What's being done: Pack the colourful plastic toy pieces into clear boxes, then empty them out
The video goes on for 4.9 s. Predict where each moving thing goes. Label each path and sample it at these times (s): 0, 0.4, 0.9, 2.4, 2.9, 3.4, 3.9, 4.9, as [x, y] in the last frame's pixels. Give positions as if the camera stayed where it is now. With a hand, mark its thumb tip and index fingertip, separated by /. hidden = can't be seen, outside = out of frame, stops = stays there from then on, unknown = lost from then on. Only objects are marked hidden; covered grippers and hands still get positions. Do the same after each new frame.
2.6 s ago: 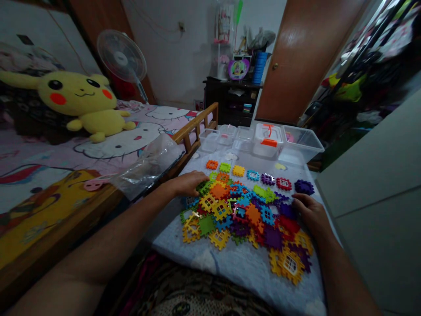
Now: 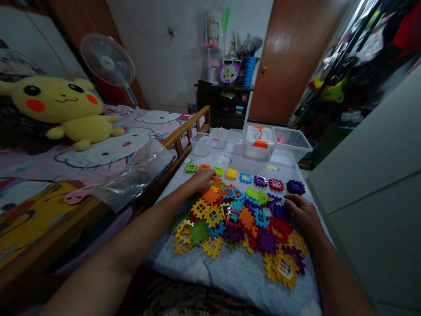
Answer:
orange plastic tile: [210, 196] [210, 196] [210, 196] [210, 196] [210, 196] [210, 196] [205, 200] [205, 166]
left hand: [211, 182]/[215, 179] [211, 182]/[215, 181] [206, 183]/[208, 184] [206, 200]/[225, 199] [206, 203]/[223, 200] [204, 200]/[220, 194] [200, 210]/[212, 200] [204, 174]/[206, 164]

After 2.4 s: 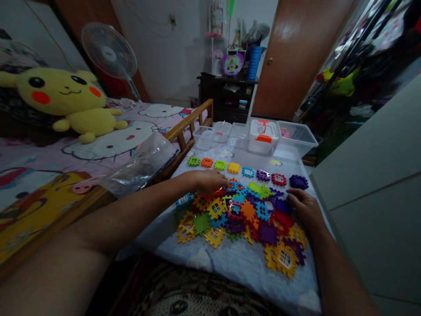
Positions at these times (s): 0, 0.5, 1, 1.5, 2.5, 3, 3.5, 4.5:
orange plastic tile: [211, 188] [211, 188] [211, 188] [207, 191] [208, 159] [208, 161] stops
left hand: [209, 192]/[227, 192] [209, 195]/[225, 193] [207, 192]/[223, 187] [203, 201]/[215, 192] [207, 167]/[209, 157] [206, 168]/[211, 159] [206, 169]/[211, 162] [209, 188]/[206, 178]

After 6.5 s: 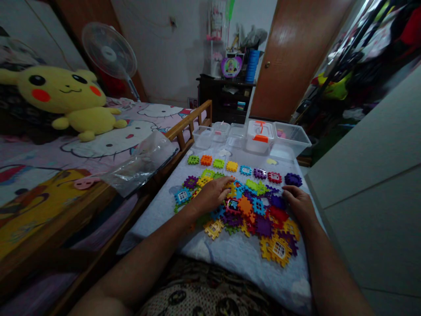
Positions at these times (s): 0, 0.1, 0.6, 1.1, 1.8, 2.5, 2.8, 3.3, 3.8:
yellow window tile: [230, 190] [230, 191] [228, 194] [228, 194] [230, 193] [229, 194] [230, 194] [232, 166] [234, 166]
left hand: [230, 190]/[236, 182] [231, 192]/[237, 183] [195, 183]/[212, 173] [201, 183]/[214, 172] [226, 201]/[234, 190] [225, 202]/[237, 187] [226, 203]/[236, 190] [229, 174]/[236, 162] [227, 174]/[235, 164]

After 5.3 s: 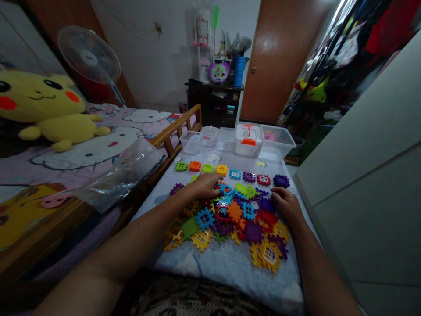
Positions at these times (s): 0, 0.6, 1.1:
light blue window tile: [222, 188] [222, 187] [218, 177]
left hand: [220, 192]/[223, 180] [222, 193]/[227, 192] [218, 186]/[221, 182]

